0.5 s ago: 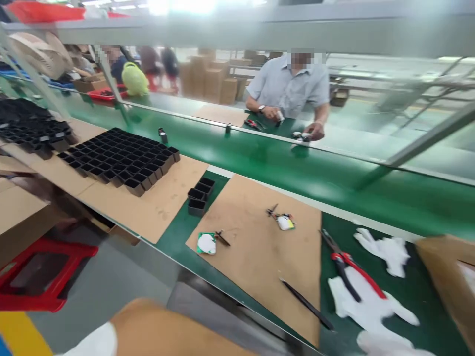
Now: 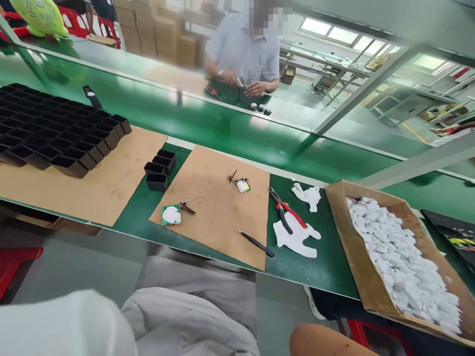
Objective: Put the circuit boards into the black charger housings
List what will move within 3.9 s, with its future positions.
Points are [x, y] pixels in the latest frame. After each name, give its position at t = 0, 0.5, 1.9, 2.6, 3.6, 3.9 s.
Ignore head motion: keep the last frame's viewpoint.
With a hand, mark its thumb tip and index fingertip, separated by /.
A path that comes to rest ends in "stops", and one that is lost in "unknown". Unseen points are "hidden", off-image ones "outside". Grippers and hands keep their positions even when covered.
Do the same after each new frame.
black charger housing: [156, 181] [156, 181] [217, 238] [217, 225] [217, 258] [214, 255]
green circuit board with white pad and wired plug plate: [243, 185] [243, 185] [264, 249] [244, 238] [238, 249] [230, 249]

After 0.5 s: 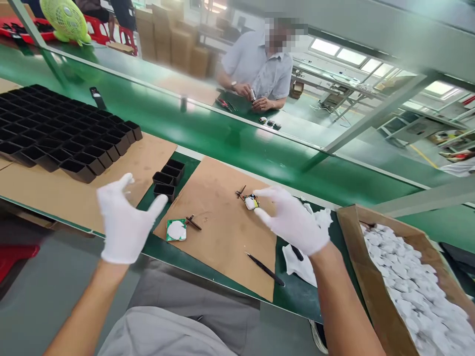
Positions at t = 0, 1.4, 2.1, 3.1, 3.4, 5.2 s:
black charger housing: [164, 192] [225, 271] [224, 254] [223, 293] [220, 290] hidden
green circuit board with white pad and wired plug plate: [252, 202] [283, 302] [253, 277] [251, 298] [242, 296] [229, 284]
left hand: [168, 198]/[131, 175] [217, 280]/[234, 240] [226, 266]/[225, 231] [238, 313]/[235, 263] [241, 318]/[235, 266] unknown
right hand: [256, 213]/[253, 199] [290, 247]/[283, 272] [275, 288]/[261, 251] [238, 336]/[253, 274] [229, 336]/[249, 269] [223, 304]/[237, 258]

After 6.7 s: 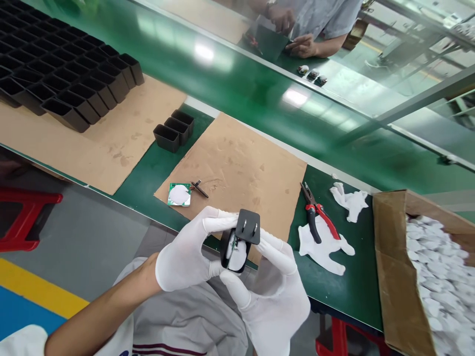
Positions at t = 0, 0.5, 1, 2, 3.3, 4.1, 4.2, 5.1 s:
black charger housing: [229, 250] [233, 243] [232, 246] [274, 242] [231, 238] [240, 241] stops
green circuit board with white pad and wired plug plate: [237, 253] [242, 246] [239, 248] [262, 195] [249, 244] [252, 249] [253, 252] [245, 247]
left hand: [239, 264]/[246, 227] [242, 261]/[244, 217] [239, 262]/[243, 220] [272, 249]/[289, 210] [231, 252]/[240, 219] [235, 252]/[257, 222] [231, 251]/[258, 224] [230, 251]/[254, 221]
right hand: [224, 263]/[257, 238] [231, 257]/[252, 219] [222, 256]/[247, 222] [270, 238]/[246, 221] [242, 253]/[257, 226] [236, 252]/[260, 228] [254, 244]/[260, 226] [271, 228]/[256, 226]

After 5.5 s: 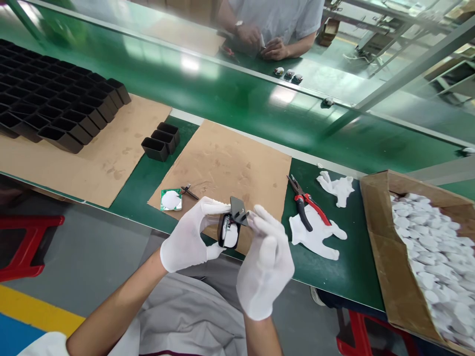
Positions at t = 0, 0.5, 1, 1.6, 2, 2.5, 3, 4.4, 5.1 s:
black charger housing: [226, 230] [223, 230] [214, 241] [223, 250] [221, 250] stops
green circuit board with white pad and wired plug plate: [231, 233] [230, 233] [226, 246] [247, 262] [236, 260] stops
left hand: [225, 242]/[233, 210] [229, 249]/[230, 209] [205, 249]/[226, 221] [219, 260]/[235, 224] [218, 260]/[236, 225] [213, 261]/[234, 223] [214, 262]/[233, 226] [212, 260]/[233, 223] [216, 262]/[234, 224]
right hand: [254, 231]/[247, 222] [218, 241]/[241, 219] [215, 262]/[230, 229] [242, 303]/[275, 241] [226, 292]/[246, 248] [221, 281]/[234, 239] [220, 278]/[233, 242] [228, 289]/[241, 242] [222, 281]/[234, 240]

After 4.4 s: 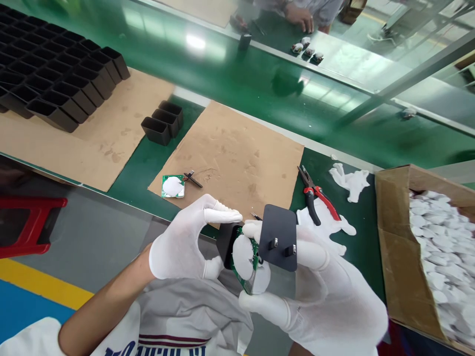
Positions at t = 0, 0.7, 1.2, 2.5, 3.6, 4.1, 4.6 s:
black charger housing: [227, 244] [228, 245] [228, 246] [230, 247] [238, 248] outside outside
left hand: [217, 253]/[245, 217] [222, 256]/[247, 218] [222, 256]/[246, 220] [221, 257]/[244, 219] [221, 257]/[243, 219] outside [199, 347]/[210, 329]
right hand: [240, 291]/[261, 242] [231, 280]/[250, 238] [229, 282]/[248, 240] [238, 283]/[258, 242] unknown

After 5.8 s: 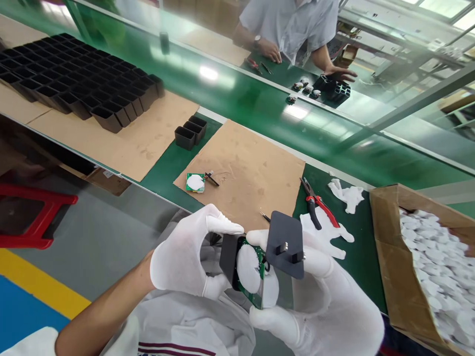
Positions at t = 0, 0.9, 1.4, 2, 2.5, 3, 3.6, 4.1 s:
black charger housing: [231, 260] [228, 254] [234, 243] [248, 214] [262, 205] [266, 198] [274, 199] [245, 200]
green circuit board with white pad and wired plug plate: [254, 271] [247, 259] [246, 244] [257, 219] [278, 198] [254, 169] [294, 201] [251, 199]
left hand: [228, 273]/[243, 234] [226, 264]/[243, 229] [235, 257]/[242, 226] [250, 221]/[257, 193] [263, 213]/[263, 181] [279, 207]/[276, 174] [254, 193]/[246, 174] [227, 191]/[226, 179]
right hand: [251, 309]/[263, 260] [237, 289]/[249, 235] [225, 255]/[242, 226] [241, 231]/[244, 221] [268, 216]/[273, 200] [226, 205]/[230, 179] [275, 213]/[292, 199] [251, 210]/[250, 196]

